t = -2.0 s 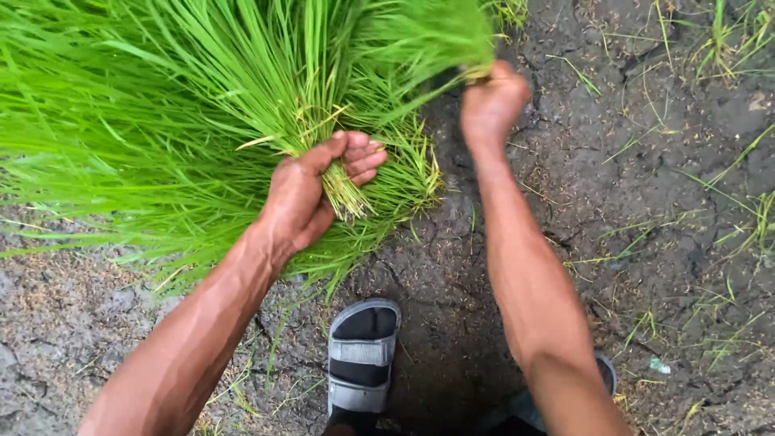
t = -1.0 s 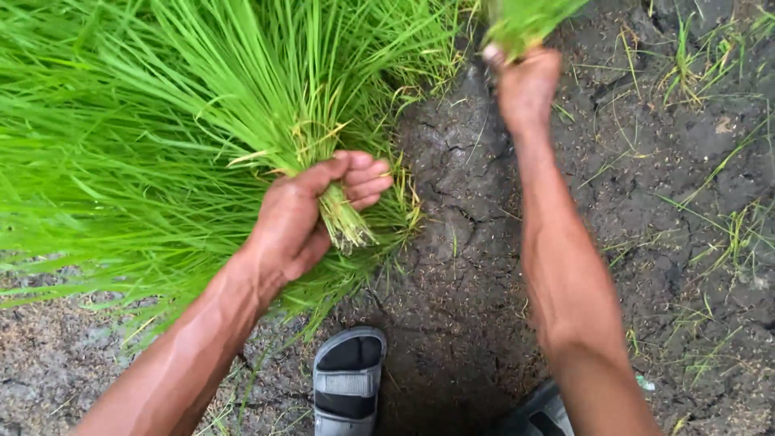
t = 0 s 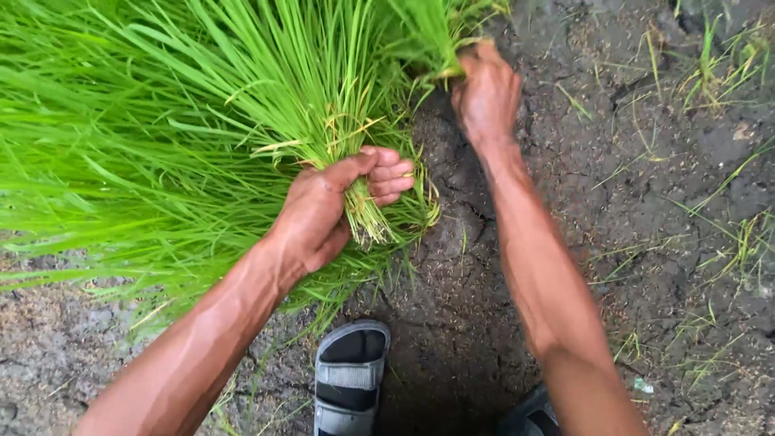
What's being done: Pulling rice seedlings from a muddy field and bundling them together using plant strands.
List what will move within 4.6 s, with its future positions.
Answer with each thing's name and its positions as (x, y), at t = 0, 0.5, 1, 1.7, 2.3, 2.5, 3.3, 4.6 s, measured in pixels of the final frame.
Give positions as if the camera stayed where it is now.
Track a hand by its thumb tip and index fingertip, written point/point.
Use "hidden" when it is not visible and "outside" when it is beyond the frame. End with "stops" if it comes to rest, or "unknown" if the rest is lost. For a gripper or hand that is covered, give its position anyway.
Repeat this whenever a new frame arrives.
large bundle of rice seedlings: (321, 109) (254, 101) (258, 98) (279, 98) (525, 139) (550, 160) (478, 126) (271, 168)
small handful of rice seedlings: (434, 34) (435, 49) (465, 33) (545, 30) (601, 180) hidden hidden hidden
left hand: (366, 153)/(392, 157) (310, 120)/(338, 114) (315, 126)/(343, 121) (338, 135)/(367, 133) (583, 210)/(586, 202) (598, 258)/(592, 230) (540, 166)/(530, 157) (341, 187)/(367, 184)
right hand: (463, 85)/(457, 65) (445, 104)/(444, 81) (444, 64)/(444, 60) (497, 54)/(507, 50) (545, 260)/(552, 244) (545, 267)/(545, 267) (619, 209)/(590, 185) (432, 88)/(427, 81)

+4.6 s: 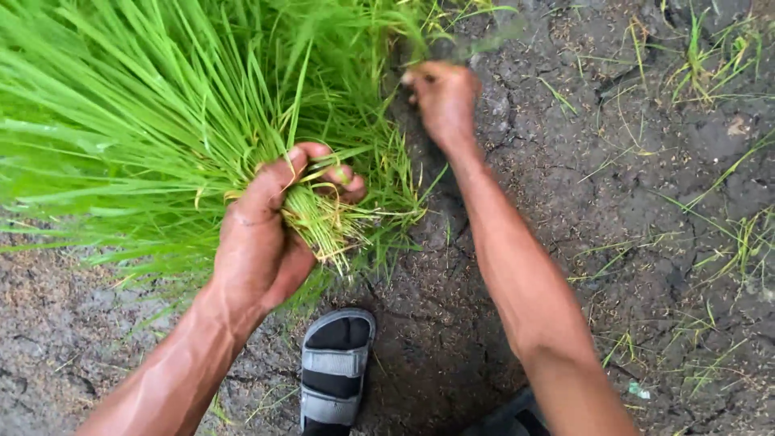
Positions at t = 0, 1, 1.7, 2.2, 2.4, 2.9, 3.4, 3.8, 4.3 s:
large bundle of rice seedlings: (224, 133) (250, 129) (178, 345) (256, 163) (205, 181) (223, 230) (137, 132) (59, 259) (260, 183)
small handful of rice seedlings: (406, 36) (354, 33) (410, 161) (399, 162) (513, 185) (379, 190) (435, 218) (352, 199) (479, 233)
left hand: (292, 154)/(321, 155) (315, 159)/(340, 160) (208, 415)/(229, 414) (312, 238)/(329, 236) (250, 230)/(272, 226) (255, 291)/(279, 286) (230, 163)/(251, 145) (157, 289)/(186, 287) (312, 240)/(332, 224)
right hand: (413, 80)/(408, 73) (393, 65)/(377, 57) (428, 228)/(422, 205) (432, 198)/(425, 200) (447, 210)/(444, 210) (392, 234)/(385, 216) (386, 249)/(392, 245) (362, 242)/(355, 227) (417, 236)/(423, 235)

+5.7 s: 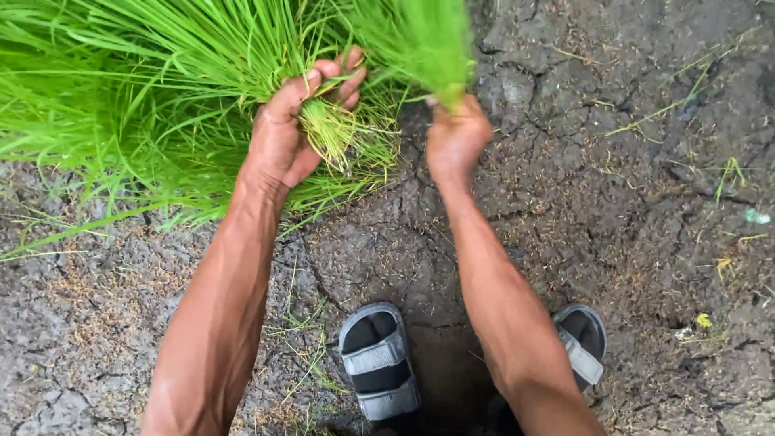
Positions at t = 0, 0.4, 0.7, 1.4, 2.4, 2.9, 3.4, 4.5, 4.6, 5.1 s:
large bundle of rice seedlings: (260, 55) (269, 50) (269, 51) (270, 50) (363, 105) (413, 121) (334, 124) (551, 106) (486, 119) (219, 184)
small handful of rice seedlings: (436, 48) (444, 37) (505, 20) (538, 8) (476, 112) hidden hidden hidden hidden hidden
left hand: (315, 76)/(338, 69) (322, 74)/(342, 67) (317, 74)/(337, 68) (320, 74)/(338, 71) (413, 163)/(428, 149) (457, 205)/(461, 172) (420, 143)/(425, 136) (423, 252)/(413, 253) (469, 243)/(440, 250) (313, 171)/(340, 175)
right hand: (432, 100)/(435, 84) (445, 87)/(456, 74) (474, 63)/(477, 47) (495, 42)/(497, 38) (462, 198)/(449, 165) (447, 222)/(447, 215) (578, 144)/(517, 131) (497, 173)/(494, 168) (451, 200)/(451, 186) (445, 217)/(441, 182)

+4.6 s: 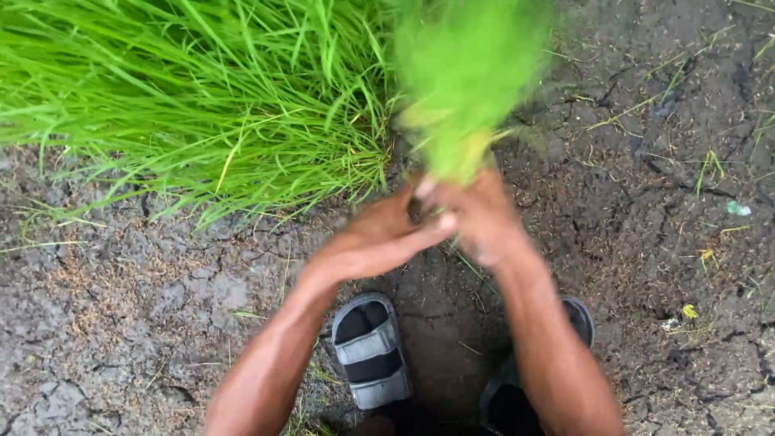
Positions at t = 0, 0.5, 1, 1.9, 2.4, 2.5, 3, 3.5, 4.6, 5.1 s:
large bundle of rice seedlings: (463, 103) (206, 154) (256, 187) (211, 142) (230, 147) (228, 147) (229, 144) (232, 139) (241, 130) (272, 126)
small handful of rice seedlings: hidden hidden hidden (412, 96) (353, 124) (400, 98) (358, 97) (371, 89) (392, 70) (396, 56)
left hand: (446, 220)/(423, 232) (296, 145)/(321, 150) (328, 246)/(349, 247) (288, 162)/(307, 165) (290, 163)/(308, 168) (284, 161)/(301, 168) (287, 155)/(308, 161) (284, 151)/(306, 158) (294, 142)/(313, 151) (326, 148)/(348, 144)
right hand: (431, 181)/(432, 169) (425, 197)/(422, 165) (377, 185)/(385, 135) (393, 147)/(396, 141) (380, 158)/(372, 141) (387, 142)/(389, 138) (382, 137)/(377, 127) (353, 145)/(360, 120) (404, 98)/(388, 90) (414, 73)/(412, 68)

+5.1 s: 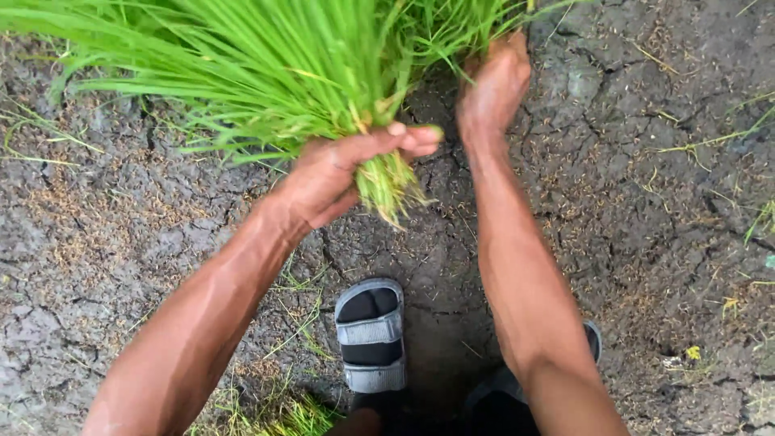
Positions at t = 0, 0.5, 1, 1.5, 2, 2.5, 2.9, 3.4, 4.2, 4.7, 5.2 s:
large bundle of rice seedlings: (333, 85) (323, 14) (409, 15) (375, 1) (373, 2) outside (366, 6) (346, 19) (424, 88) (405, 89) (418, 99)
small handful of rice seedlings: (478, 24) (529, 14) (519, 6) outside outside outside outside outside (523, 110) hidden hidden
left hand: (393, 126)/(415, 124) (379, 42)/(392, 44) (460, 55)/(456, 52) (427, 19)/(419, 19) (417, 18)/(431, 22) (414, 17)/(427, 17) (412, 22)/(425, 18) (394, 37)/(413, 41) (468, 175)/(474, 161) (489, 138)/(492, 128) (507, 140)/(499, 105)
right hand: (494, 50)/(493, 44) (492, 36)/(504, 21) (501, 31)/(497, 15) (489, 10)/outside outside outside outside outside (488, 205)/(475, 175) (495, 193)/(495, 174) (638, 157)/(575, 140)

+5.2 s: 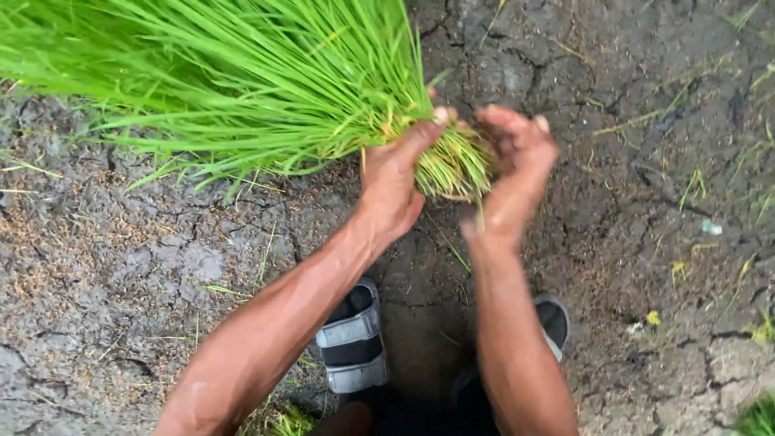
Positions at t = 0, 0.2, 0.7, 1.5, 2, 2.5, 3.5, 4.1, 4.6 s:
large bundle of rice seedlings: (351, 91) (351, 93) (320, 89) (328, 95) (343, 95) (339, 97) (361, 100) (390, 104) (392, 97)
left hand: (434, 120)/(427, 92) (433, 129)/(424, 100) (389, 130)/(396, 95) (394, 145)/(403, 115) (402, 144)/(415, 119) (401, 140)/(414, 114) (427, 150)/(434, 123) (449, 158)/(439, 134) (446, 158)/(441, 145)
right hand: (547, 124)/(496, 117) (544, 126)/(495, 118) (471, 212)/(490, 192) (462, 208)/(467, 192) (488, 196)/(478, 191) (500, 206)/(506, 189) (458, 204)/(464, 187) (472, 190)/(474, 184) (485, 189)/(478, 193)

